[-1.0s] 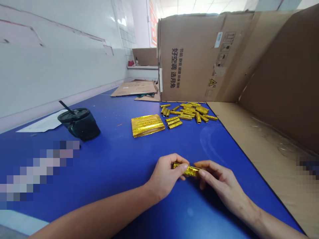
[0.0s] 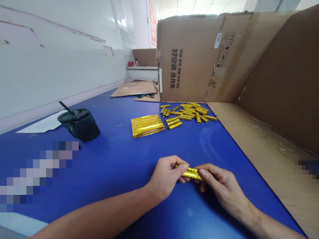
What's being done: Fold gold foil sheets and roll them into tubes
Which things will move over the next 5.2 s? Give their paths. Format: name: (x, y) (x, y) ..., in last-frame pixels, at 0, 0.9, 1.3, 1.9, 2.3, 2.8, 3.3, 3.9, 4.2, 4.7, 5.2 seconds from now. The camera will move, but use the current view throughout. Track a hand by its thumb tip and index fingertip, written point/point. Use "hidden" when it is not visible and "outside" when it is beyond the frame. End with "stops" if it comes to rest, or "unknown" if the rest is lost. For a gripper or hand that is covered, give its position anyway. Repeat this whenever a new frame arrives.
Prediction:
rolled gold foil tube: (191, 173) (191, 174) (192, 171) (193, 173) (192, 172) (193, 164) (193, 164) (192, 158) (192, 159) (189, 165) (190, 168)
left hand: (189, 164)/(189, 168) (190, 170)/(190, 171) (191, 163)/(189, 165) (192, 173)/(191, 169) (190, 168)/(191, 168) (182, 156)/(178, 153) (183, 159)/(183, 163) (180, 155)/(180, 158) (182, 155)/(180, 159) (188, 168)/(189, 160) (189, 163)/(188, 163)
right hand: (199, 170)/(192, 175) (197, 173)/(189, 175) (201, 169)/(193, 170) (198, 175)/(192, 172) (199, 172)/(191, 172) (202, 168)/(197, 161) (201, 171)/(198, 164) (205, 161)/(202, 161) (205, 160)/(202, 159) (203, 160)/(202, 168) (200, 166)/(196, 162)

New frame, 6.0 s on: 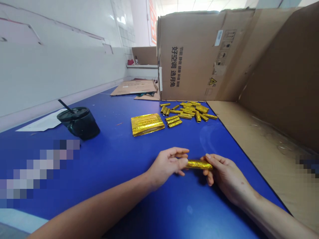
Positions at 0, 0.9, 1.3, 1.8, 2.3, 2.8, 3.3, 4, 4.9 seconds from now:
rolled gold foil tube: (197, 165) (192, 168) (191, 159) (197, 121) (183, 118) stops
gold foil sheet with tan paper backing: (147, 123) (147, 123) (147, 123) (147, 123) (147, 123) (147, 123) (148, 124) (201, 154) (187, 170)
left hand: (190, 159)/(189, 153) (191, 165)/(190, 164) (181, 153)/(182, 154) (181, 150)/(181, 156) (182, 151)/(182, 157) (182, 152)/(182, 159) (183, 157)/(185, 161) outside/(234, 213) (197, 211)/(198, 172)
right hand: (205, 153)/(201, 161) (197, 166)/(190, 166) (201, 159)/(197, 156) (203, 121)/(202, 122) (168, 125)/(168, 123) (158, 127)/(157, 123) (162, 130)/(160, 132) (216, 145)/(214, 146) (215, 194)/(194, 169)

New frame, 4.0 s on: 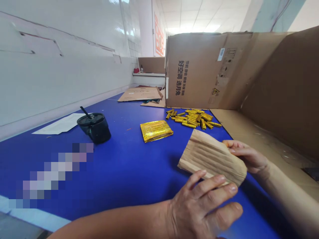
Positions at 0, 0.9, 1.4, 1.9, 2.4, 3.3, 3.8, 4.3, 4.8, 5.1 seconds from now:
gold foil sheet with tan paper backing: (211, 159) (197, 175) (200, 173) (197, 177) (200, 177) (205, 170) (206, 172) (204, 172) (199, 173) (198, 173)
left hand: (234, 238)/(247, 213) (210, 214)/(208, 177) (189, 171)/(193, 165) (190, 176)/(182, 165) (193, 172)/(194, 169) (192, 159)/(188, 162) (187, 157)/(188, 161) (187, 158)/(188, 162) (185, 160)/(183, 158) (217, 204)/(209, 172)
right hand: (225, 151)/(223, 152) (226, 198)/(205, 174) (213, 172)/(208, 171) (210, 172)/(208, 174) (214, 165)/(215, 152) (222, 164)/(221, 169) (222, 162)/(223, 174) (218, 161)/(225, 173) (214, 167)/(217, 174) (214, 167)/(216, 174)

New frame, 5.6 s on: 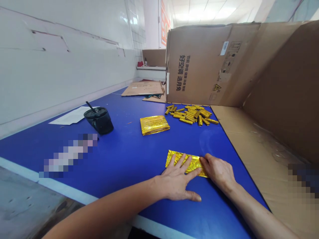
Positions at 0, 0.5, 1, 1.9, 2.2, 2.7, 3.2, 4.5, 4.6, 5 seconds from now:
gold foil sheet with tan paper backing: (187, 164) (189, 162) (190, 161) (188, 163) (191, 159) (187, 161) (189, 156) stops
left hand: (204, 202)/(202, 169) (209, 200)/(204, 165) (206, 200)/(200, 159) (187, 209)/(186, 169) (188, 211)/(190, 168) (185, 202)/(184, 166) (205, 189)/(197, 154) (193, 183)/(191, 157) (196, 185)/(194, 159) (194, 195)/(193, 162)
right hand: (203, 158)/(206, 164) (199, 159)/(199, 150) (185, 176)/(188, 154) (197, 159)/(195, 147) (172, 181)/(172, 155) (191, 171)/(190, 152) (190, 172)/(192, 154) (195, 183)/(196, 159) stops

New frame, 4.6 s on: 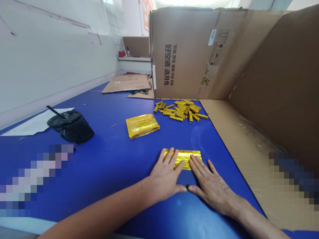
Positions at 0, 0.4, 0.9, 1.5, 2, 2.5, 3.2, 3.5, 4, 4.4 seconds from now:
gold foil sheet with tan paper backing: (182, 159) (183, 159) (183, 159) (181, 159) (184, 159) (181, 161) (179, 159) (179, 160) (181, 154) (177, 152)
left hand: (191, 190)/(187, 161) (189, 203)/(186, 165) (176, 200)/(176, 164) (178, 183)/(176, 161) (168, 150)/(170, 154) (175, 165)/(178, 159) (183, 177)/(180, 171) (182, 181)/(179, 171) (180, 179)/(180, 169) (178, 174)/(179, 163)
right hand: (189, 187)/(189, 161) (190, 187)/(189, 161) (182, 181)/(184, 157) (190, 171)/(187, 154) (198, 153)/(196, 158) (194, 159)/(194, 164) (191, 166)/(184, 163) (192, 161)/(186, 162) (199, 145)/(203, 143) (192, 171)/(187, 166)

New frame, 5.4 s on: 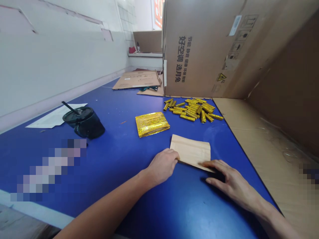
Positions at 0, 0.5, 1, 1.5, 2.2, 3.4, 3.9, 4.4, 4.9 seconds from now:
gold foil sheet with tan paper backing: (190, 152) (192, 153) (193, 155) (192, 154) (192, 155) (193, 157) (192, 156) (196, 157) (197, 162)
left hand: (175, 160)/(179, 162) (175, 159)/(177, 160) (175, 156)/(175, 156) (175, 156)/(175, 155) (175, 155)/(175, 153) (176, 156)/(175, 151) (196, 196)/(188, 162) (190, 179)/(182, 155) (193, 167)/(183, 146)
right hand: (208, 176)/(202, 167) (208, 165)/(205, 171) (207, 164)/(206, 170) (207, 163)/(207, 168) (206, 163)/(208, 167) (189, 202)/(186, 172) (189, 201)/(187, 171) (186, 208)/(186, 176) (184, 231)/(178, 189)

